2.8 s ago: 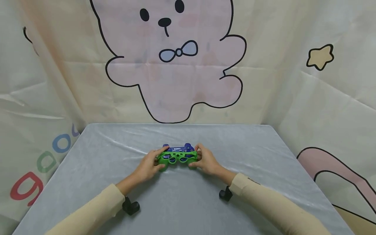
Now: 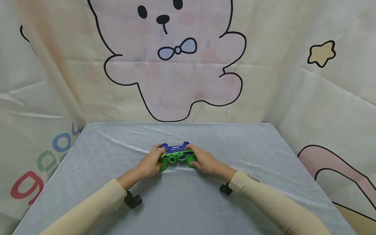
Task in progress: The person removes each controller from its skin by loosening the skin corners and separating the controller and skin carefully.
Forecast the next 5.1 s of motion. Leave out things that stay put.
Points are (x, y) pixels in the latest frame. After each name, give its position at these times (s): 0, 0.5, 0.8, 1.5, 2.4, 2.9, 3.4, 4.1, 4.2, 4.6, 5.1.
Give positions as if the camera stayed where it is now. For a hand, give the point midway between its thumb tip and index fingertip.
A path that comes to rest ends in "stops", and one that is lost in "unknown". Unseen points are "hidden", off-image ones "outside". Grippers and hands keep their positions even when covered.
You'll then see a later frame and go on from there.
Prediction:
green silicone controller skin: (177, 157) (176, 158) (176, 155) (176, 153) stops
left hand: (164, 162) (165, 161) (165, 159) (165, 156) (164, 154) (164, 158) stops
right hand: (189, 157) (191, 159) (191, 157) (191, 150) stops

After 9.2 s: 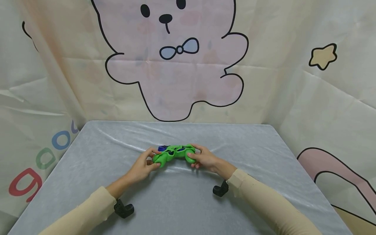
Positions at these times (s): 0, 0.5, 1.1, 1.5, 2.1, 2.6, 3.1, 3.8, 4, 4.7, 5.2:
green silicone controller skin: (175, 153) (175, 153) (175, 153) (176, 153) (176, 153) (176, 154) (175, 154) (176, 155) (181, 158) (177, 156) (177, 156)
left hand: (163, 161) (162, 164) (165, 161) (164, 160) (161, 160) (162, 161) (160, 161) (164, 163) (174, 164) (155, 152) (161, 150)

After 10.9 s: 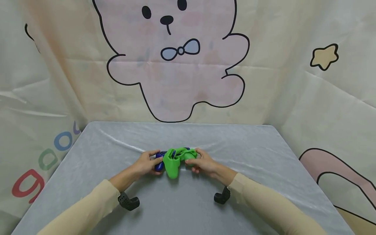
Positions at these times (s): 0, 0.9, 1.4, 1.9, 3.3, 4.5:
right hand: (190, 159) (192, 159) (192, 160) (193, 154) (191, 154) (190, 151)

